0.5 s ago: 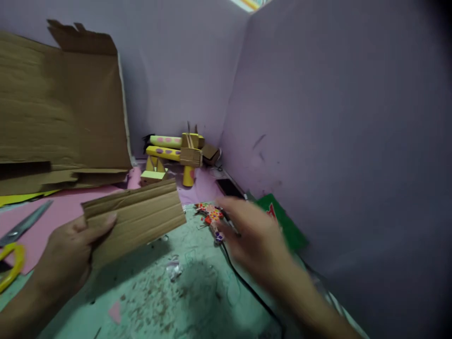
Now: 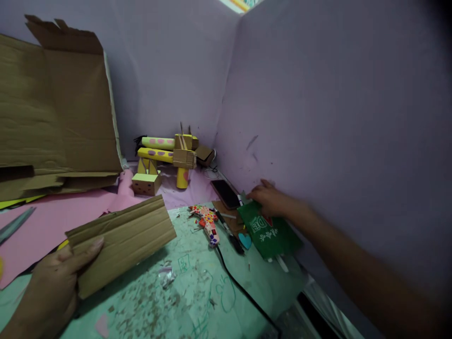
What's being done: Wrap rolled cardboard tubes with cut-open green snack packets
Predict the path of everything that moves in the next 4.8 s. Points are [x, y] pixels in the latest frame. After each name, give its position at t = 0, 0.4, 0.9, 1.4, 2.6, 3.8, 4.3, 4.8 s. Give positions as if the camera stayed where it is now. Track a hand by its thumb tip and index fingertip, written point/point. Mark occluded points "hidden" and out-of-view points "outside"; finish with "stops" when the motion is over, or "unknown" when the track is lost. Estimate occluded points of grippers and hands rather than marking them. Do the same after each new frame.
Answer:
small brown cardboard piece: [108, 229] [95, 229] hidden hidden hidden hidden hidden [115, 288]
green printed snack packet: [268, 229] [228, 246] [153, 277] [141, 277] [135, 299] [141, 275] [172, 331] hidden

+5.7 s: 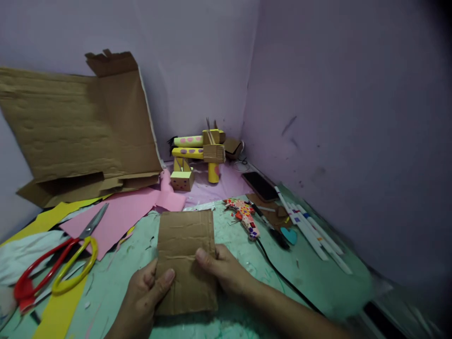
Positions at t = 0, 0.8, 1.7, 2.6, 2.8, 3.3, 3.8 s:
red and yellow scissors: [79, 241] [81, 240] [46, 233] [120, 278] [182, 280] [180, 263] [96, 295]
small brown cardboard piece: [186, 262] [197, 260] [210, 250] [223, 227] [229, 224] [231, 229] [194, 291]
left hand: [177, 269]/[183, 256] [99, 252]/[99, 237] [44, 256]/[40, 246] [133, 271]/[135, 251] [169, 290]/[175, 255] [172, 276]/[174, 241] [135, 278]/[135, 259]
right hand: [198, 257]/[181, 252] [199, 247]/[194, 239] [214, 238]/[210, 228] [228, 224]/[231, 205] [225, 227]/[231, 207] [224, 234]/[230, 211] [196, 292]/[177, 297]

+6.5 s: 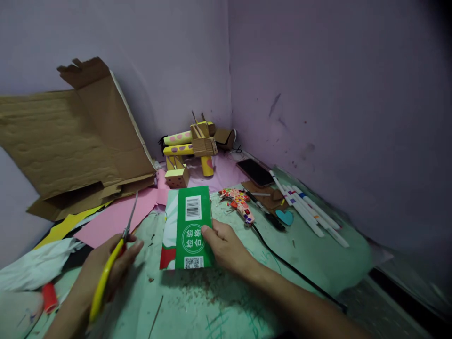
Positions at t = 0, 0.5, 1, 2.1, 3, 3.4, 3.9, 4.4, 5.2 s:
red and yellow scissors: [121, 242] [101, 274] [120, 256] stops
green printed snack packet: [187, 228] [171, 260] [164, 270] [182, 256] [184, 253] [192, 250] [191, 250] [198, 247] [192, 259]
left hand: [149, 249]/[139, 245] [152, 244]/[151, 227] [157, 249]/[157, 227] [167, 275]/[177, 256] [155, 258]/[175, 258] [175, 270]/[179, 255] [176, 266]/[181, 256] [148, 248]/[173, 246] [177, 272]/[172, 277]
right hand: [197, 228]/[191, 235] [186, 250]/[177, 262] [184, 248]/[194, 271] [191, 233]/[187, 234] [196, 234]/[198, 220] [198, 234]/[206, 218] [196, 234]/[200, 219] [195, 234]/[196, 229] [190, 247]/[191, 241]

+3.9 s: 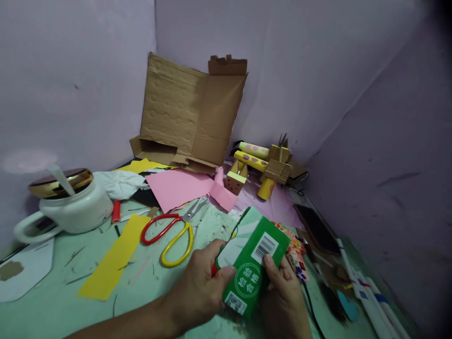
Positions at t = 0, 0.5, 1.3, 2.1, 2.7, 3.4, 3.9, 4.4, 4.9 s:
green printed snack packet: [251, 262] [253, 262] [251, 272] [229, 289] [241, 283] [231, 248] [230, 251] [216, 236] [225, 237]
left hand: [237, 267]/[239, 259] [224, 234]/[230, 243] [235, 273]/[227, 273] [222, 237]/[209, 255] [222, 256]/[227, 233] [230, 241]/[220, 233] [234, 248]/[227, 238] [214, 233]/[213, 214] [213, 233]/[215, 216]
right hand: [265, 252]/[260, 236] [260, 249]/[252, 242] [254, 260]/[245, 250] [237, 275]/[225, 263] [256, 306]/[274, 313] [247, 269]/[237, 254] [242, 270]/[240, 265] [279, 229]/[251, 239] [281, 246]/[257, 252]

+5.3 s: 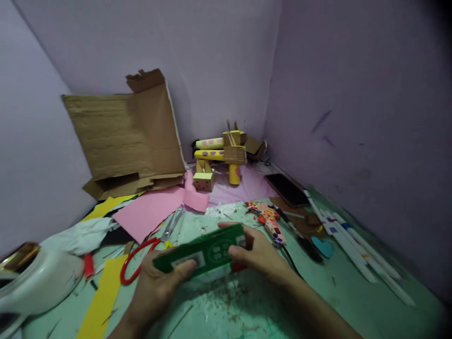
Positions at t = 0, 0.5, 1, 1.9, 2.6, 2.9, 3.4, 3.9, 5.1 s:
red and yellow scissors: [162, 241] [162, 241] [162, 241] [162, 241] [155, 241] [159, 247] [186, 269] [188, 277] [148, 252]
green printed snack packet: [203, 254] [210, 264] [197, 255] [225, 246] [238, 246] [241, 242] [249, 239] [251, 241] [220, 267]
left hand: [196, 259]/[191, 264] [197, 272]/[195, 284] [182, 251]/[184, 246] [167, 249]/[178, 246] [148, 265]/[153, 236] [166, 257]/[166, 236] [181, 289]/[196, 250] [177, 303]/[202, 262] [165, 250]/[166, 241]
right hand: [224, 251]/[216, 235] [222, 252]/[226, 259] [223, 242]/[223, 222] [227, 235]/[224, 227] [242, 236]/[242, 225] [246, 234]/[248, 219] [253, 238]/[252, 223] [254, 247]/[254, 229] [221, 259]/[217, 232]

